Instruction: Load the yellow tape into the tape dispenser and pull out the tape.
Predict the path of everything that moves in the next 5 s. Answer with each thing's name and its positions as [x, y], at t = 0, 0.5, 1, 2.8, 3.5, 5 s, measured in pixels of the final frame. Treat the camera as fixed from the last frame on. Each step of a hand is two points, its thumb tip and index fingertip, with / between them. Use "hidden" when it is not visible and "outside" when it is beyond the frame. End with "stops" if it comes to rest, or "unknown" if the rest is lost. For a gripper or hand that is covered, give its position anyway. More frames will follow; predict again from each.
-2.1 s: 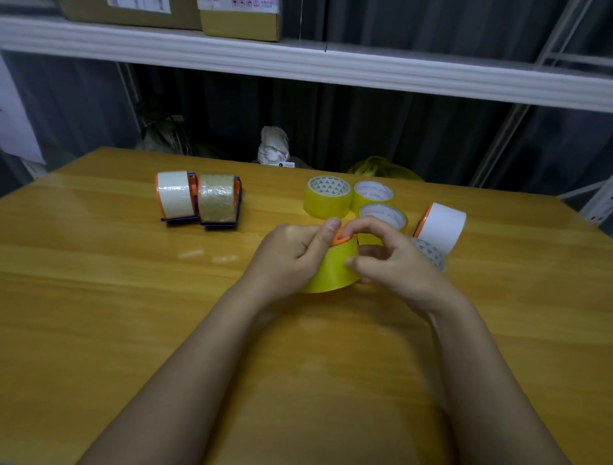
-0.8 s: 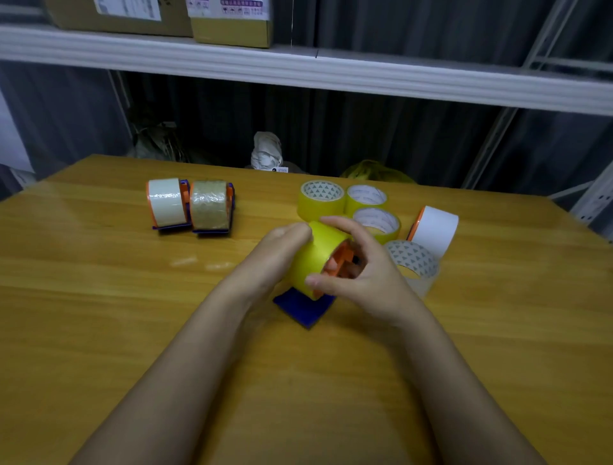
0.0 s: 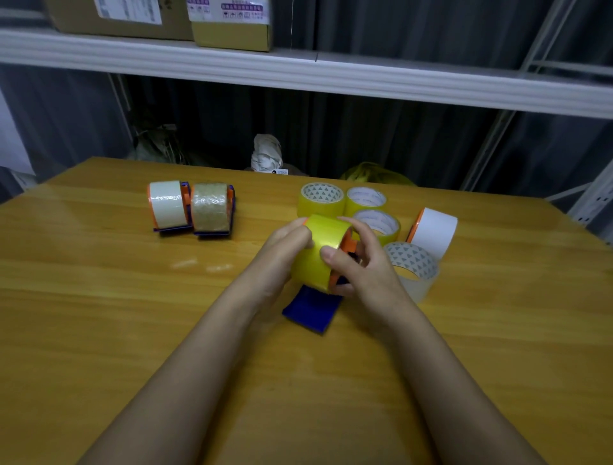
yellow tape roll: [321, 252] [324, 246] [322, 248] [323, 245] [330, 241] [329, 266]
blue and orange tape dispenser: [319, 297] [316, 291] [313, 294] [320, 292] [311, 291] [327, 238]
left hand: [314, 241]/[337, 232] [320, 233]/[341, 233] [314, 232]/[339, 234] [308, 244]/[321, 220] [330, 226]/[342, 225] [322, 229]/[305, 270]
right hand: [319, 256]/[329, 216] [307, 273]/[333, 212] [300, 283]/[327, 215] [311, 270]/[340, 201] [343, 245]/[342, 206] [338, 245]/[347, 236]

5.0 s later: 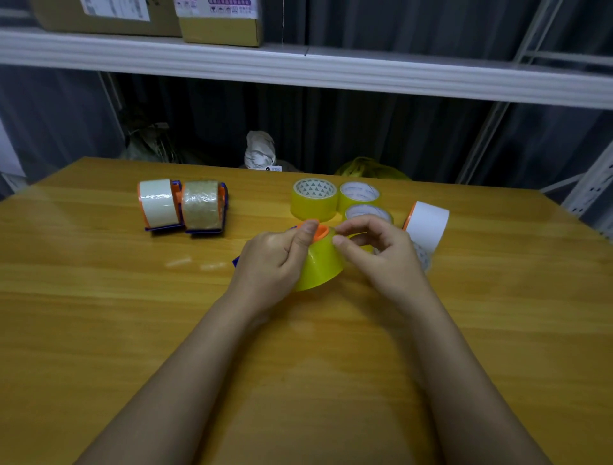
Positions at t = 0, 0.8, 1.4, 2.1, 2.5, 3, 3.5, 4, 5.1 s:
yellow tape roll: [319, 261] [315, 264] [318, 266] [322, 267] [319, 267] [306, 250] [319, 218] [320, 213] [319, 218]
blue and orange tape dispenser: [316, 233] [315, 233] [317, 235] [320, 237] [319, 235] [300, 283] [322, 264] [325, 259] [301, 261]
left hand: [311, 224]/[294, 266] [310, 225]/[290, 266] [313, 227]/[294, 267] [315, 231]/[292, 269] [312, 228]/[291, 268] [276, 196]/[297, 250] [299, 204]/[297, 176] [311, 203]/[315, 209] [320, 214]/[312, 221]
right hand: [329, 240]/[337, 230] [320, 248]/[324, 230] [327, 247]/[330, 235] [341, 243]/[338, 239] [330, 248]/[338, 242] [317, 259]/[312, 213] [304, 247]/[342, 204] [321, 228]/[334, 221] [334, 248]/[325, 236]

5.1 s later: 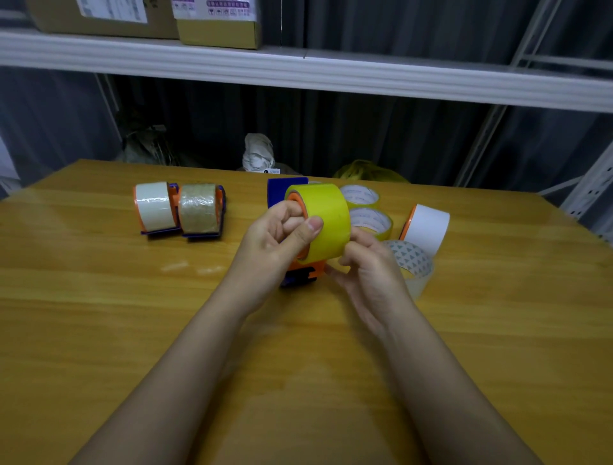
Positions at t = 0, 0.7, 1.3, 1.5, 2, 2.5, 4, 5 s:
yellow tape roll: [319, 222] [316, 220] [319, 221] [311, 215] stops
left hand: [320, 219]/[312, 226] [318, 213]/[309, 224] [320, 218]/[316, 223] [311, 209]/[307, 214] [314, 206]/[307, 216] [319, 214]/[312, 224] [316, 206]/[305, 220] [310, 205]/[303, 218]
right hand: [333, 253]/[324, 240] [342, 236]/[325, 227] [340, 257]/[324, 236] [348, 222]/[346, 207] [347, 219]/[346, 215] [348, 225]/[348, 226] [347, 227]/[344, 229] [345, 222]/[343, 205]

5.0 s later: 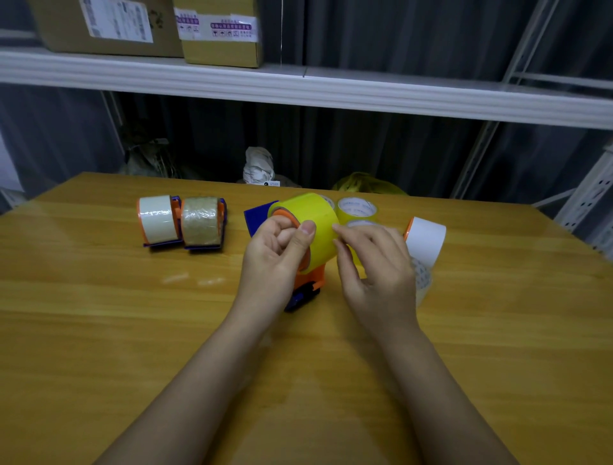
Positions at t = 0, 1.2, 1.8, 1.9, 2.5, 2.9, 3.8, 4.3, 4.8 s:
yellow tape roll: [306, 230] [304, 230] [308, 232] [309, 233] [310, 234] [309, 235] [301, 238] [309, 252] [296, 291]
blue and orange tape dispenser: [304, 280] [305, 280] [307, 283] [309, 285] [307, 287] [307, 289] [318, 284] [319, 298] [317, 320]
left hand: [310, 220]/[303, 232] [309, 219]/[305, 226] [316, 224]/[305, 237] [313, 223]/[304, 235] [308, 218]/[306, 232] [309, 218]/[305, 233] [289, 222]/[307, 215] [308, 223]/[285, 261] [333, 307]/[316, 258]
right hand: [343, 236]/[342, 219] [336, 237]/[335, 224] [350, 241]/[342, 244] [348, 241]/[341, 243] [350, 240]/[336, 231] [341, 237]/[336, 237] [327, 234]/[323, 237] [331, 235]/[353, 228] [304, 260]/[314, 246]

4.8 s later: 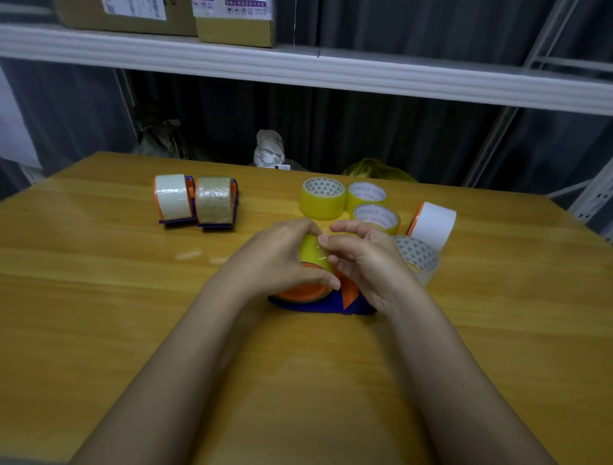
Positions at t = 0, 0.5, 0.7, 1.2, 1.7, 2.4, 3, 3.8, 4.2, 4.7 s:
yellow tape roll: [306, 268] [304, 278] [305, 279] [305, 279] [300, 283] [297, 284] [300, 283] [303, 285] [299, 286] [296, 285]
blue and orange tape dispenser: [326, 296] [325, 305] [328, 308] [330, 311] [319, 315] [311, 315] [328, 306] [331, 307] [328, 308] [324, 307]
left hand: [342, 284]/[327, 237] [344, 291]/[318, 247] [345, 293]/[320, 236] [341, 294]/[313, 262] [341, 298]/[314, 256] [335, 297]/[311, 255] [340, 299]/[318, 256] [343, 301]/[318, 256] [339, 300]/[318, 255] [333, 300]/[315, 254]
right hand: [316, 239]/[325, 225] [307, 246]/[317, 263] [314, 249]/[318, 270] [311, 243]/[319, 266] [324, 251]/[328, 264] [344, 254]/[357, 265] [355, 264]/[356, 282] [354, 268]/[358, 280] [366, 280]/[376, 283] [367, 281]/[375, 288]

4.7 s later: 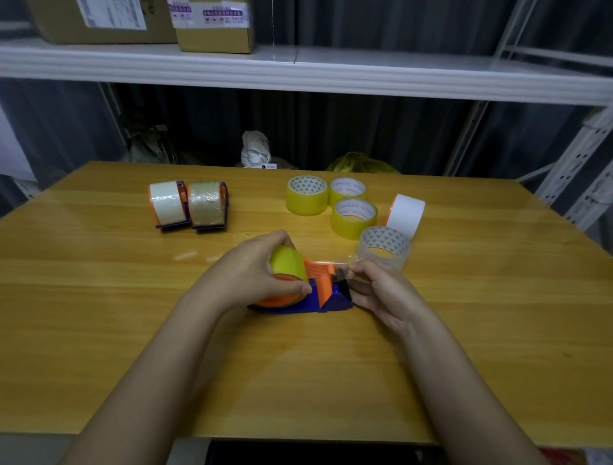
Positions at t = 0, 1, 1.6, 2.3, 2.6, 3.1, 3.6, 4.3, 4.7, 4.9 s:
blue and orange tape dispenser: [307, 292] [301, 264] [307, 266] [307, 276] [308, 278] [313, 274] stops
left hand: [314, 286]/[298, 248] [301, 278]/[289, 232] [312, 291]/[291, 232] [305, 287]/[291, 236] [303, 290]/[291, 241] [311, 287]/[294, 242] [311, 292]/[296, 244] stops
right hand: [346, 268]/[351, 273] [321, 231]/[322, 248] [340, 236]/[338, 250] [353, 243]/[360, 251] [350, 237]/[350, 253] [366, 259]/[366, 271] [368, 252]/[369, 264] [357, 236]/[354, 249] [354, 234]/[354, 244] [352, 233]/[354, 243]

